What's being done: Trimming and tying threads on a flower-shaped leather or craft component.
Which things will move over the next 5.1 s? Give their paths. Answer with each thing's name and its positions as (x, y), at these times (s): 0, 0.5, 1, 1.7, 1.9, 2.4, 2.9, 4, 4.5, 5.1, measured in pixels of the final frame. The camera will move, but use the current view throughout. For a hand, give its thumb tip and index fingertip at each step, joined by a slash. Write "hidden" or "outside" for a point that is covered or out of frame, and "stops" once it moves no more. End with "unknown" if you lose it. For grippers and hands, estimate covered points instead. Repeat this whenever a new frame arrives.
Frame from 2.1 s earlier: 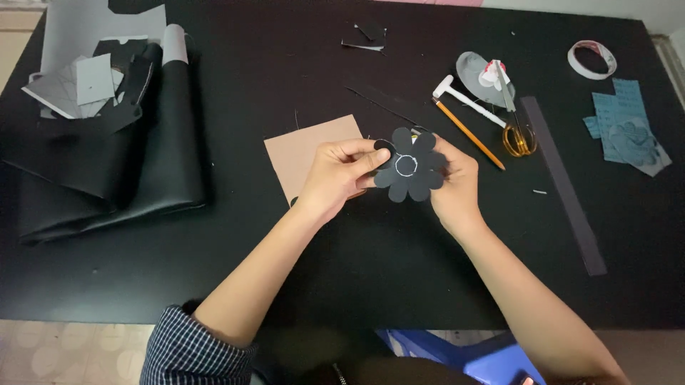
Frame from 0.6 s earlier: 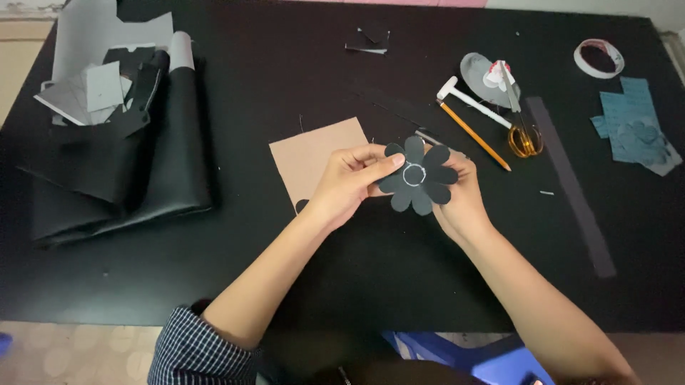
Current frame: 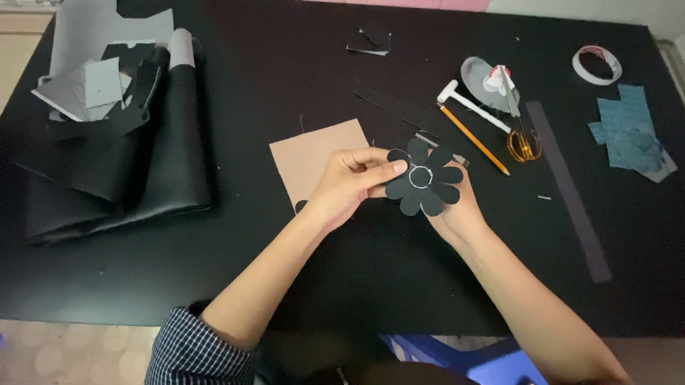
black leather flower: (422, 176) (411, 166) (417, 185) (402, 158) (402, 149) (372, 132) (378, 141) (340, 124) (293, 97) (262, 97)
needle with white thread: hidden hidden hidden hidden hidden (409, 167) (396, 180) (381, 137) (378, 133) (391, 124)
left hand: (402, 165)/(406, 156) (394, 159)/(394, 153) (404, 171)/(402, 171) (402, 167)/(399, 156) (395, 159)/(391, 151) (357, 122)/(354, 123) (378, 137)/(367, 132) (331, 122)/(330, 121) (295, 103)/(288, 108) (258, 101)/(255, 104)
right hand: (406, 164)/(416, 179) (400, 169)/(414, 189) (404, 172)/(410, 184) (408, 160)/(404, 179) (421, 152)/(410, 173) (437, 158)/(416, 141) (440, 142)/(435, 135) (453, 132)/(442, 140) (501, 114)/(485, 120) (570, 100)/(553, 102)

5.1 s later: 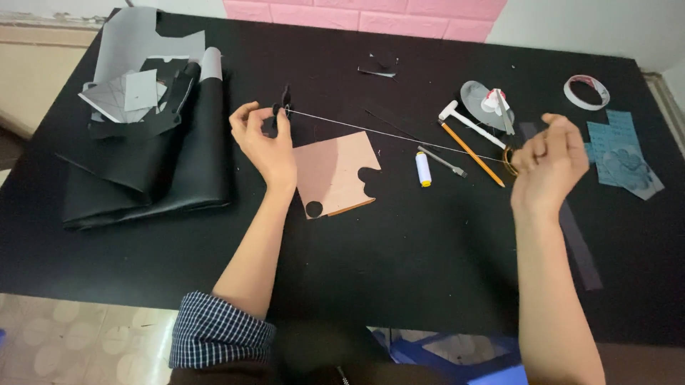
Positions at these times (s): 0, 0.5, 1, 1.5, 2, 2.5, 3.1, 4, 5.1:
black leather flower: (285, 109) (370, 139) (401, 163) (403, 161) (404, 164) (405, 163) (407, 163) (409, 160) (410, 156)
needle with white thread: (398, 137) (408, 172) (398, 183) (404, 179) (405, 180) (405, 179) (407, 176) (406, 176) (401, 184)
left hand: (281, 112)/(278, 115) (357, 136)/(354, 137) (386, 160)/(388, 159) (392, 161)/(397, 161) (392, 161)/(397, 162) (392, 161)/(397, 161) (394, 162)/(398, 161) (399, 162)/(401, 157) (396, 167)/(399, 159)
right hand: (556, 120)/(542, 121) (477, 143)/(477, 126) (412, 174)/(405, 169) (412, 172)/(406, 166) (413, 174)/(407, 166) (414, 173)/(407, 164) (416, 173)/(408, 164) (415, 172)/(410, 162) (413, 173)/(404, 164)

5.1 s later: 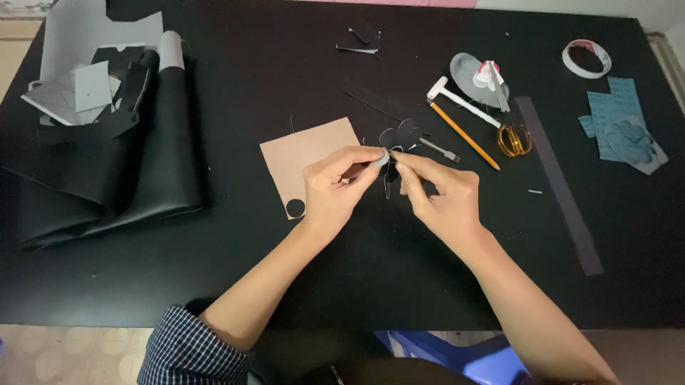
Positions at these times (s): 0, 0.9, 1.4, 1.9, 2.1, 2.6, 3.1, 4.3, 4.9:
black leather flower: (397, 148) (396, 147) (400, 144) (399, 146) (399, 145) (403, 148) (313, 104) (387, 189) (392, 190)
needle with white thread: (389, 180) (392, 172) (392, 168) (385, 175) (385, 178) (384, 186) (337, 139) (366, 187) (366, 192)
left hand: (382, 161)/(386, 152) (382, 151)/(383, 143) (384, 153)/(387, 144) (387, 159)/(390, 151) (382, 161)/(389, 153) (385, 166)/(396, 159) (300, 110)/(302, 103) (384, 176)/(387, 164) (384, 180)/(387, 170)
right hand: (402, 167)/(392, 157) (402, 164)/(392, 156) (399, 162)/(397, 153) (402, 167)/(393, 158) (402, 165)/(392, 158) (400, 162)/(391, 169) (383, 198)/(356, 164) (388, 175)/(386, 178) (399, 161)/(397, 168)

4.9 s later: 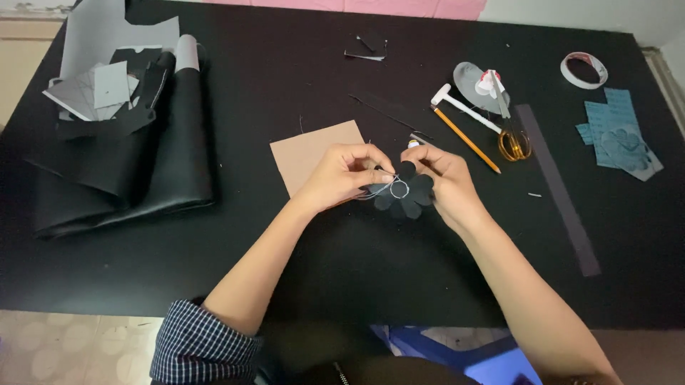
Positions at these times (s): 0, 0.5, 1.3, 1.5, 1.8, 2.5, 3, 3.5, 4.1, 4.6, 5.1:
black leather flower: (399, 189) (380, 170) (371, 164) (364, 153) (354, 135) (335, 124) (380, 170) (385, 173) (401, 166) (396, 175) (400, 169)
needle with white thread: (375, 191) (425, 147) (446, 148) (445, 144) (447, 133) (445, 129) (432, 172) (398, 185) (424, 163) (411, 171) (415, 166)
left hand: (392, 180)/(395, 170) (373, 159)/(374, 148) (360, 155)/(364, 147) (352, 144)/(355, 142) (339, 127)/(343, 125) (321, 113)/(323, 121) (381, 151)/(378, 146) (386, 156)/(384, 154) (386, 156)/(385, 154) (387, 159)/(388, 158) (389, 154)/(392, 153)
right hand: (407, 162)/(404, 169) (481, 116)/(477, 119) (557, 101)/(550, 104) (567, 103)/(562, 108) (585, 105)/(579, 108) (589, 108)/(584, 108) (463, 123)/(463, 118) (406, 160)/(398, 159) (434, 136)/(427, 137) (409, 167)/(397, 157) (402, 160)/(399, 161)

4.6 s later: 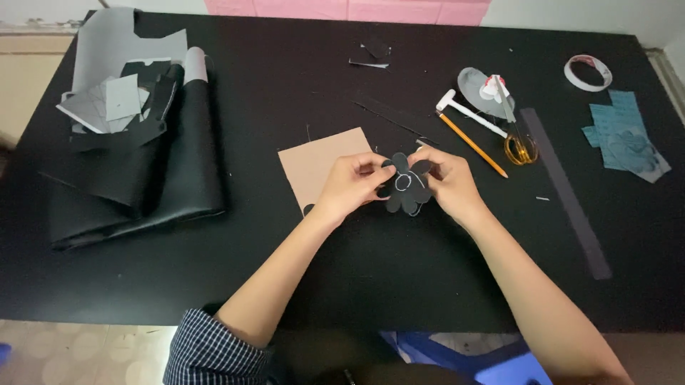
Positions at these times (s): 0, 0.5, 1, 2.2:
black leather flower: (404, 183) (408, 177) (411, 177) (419, 184)
needle with white thread: (418, 179) (423, 174) (426, 172) (433, 176)
right hand: (416, 175)/(404, 165) (409, 169)/(407, 170) (402, 171)/(414, 175) (409, 173)/(417, 179)

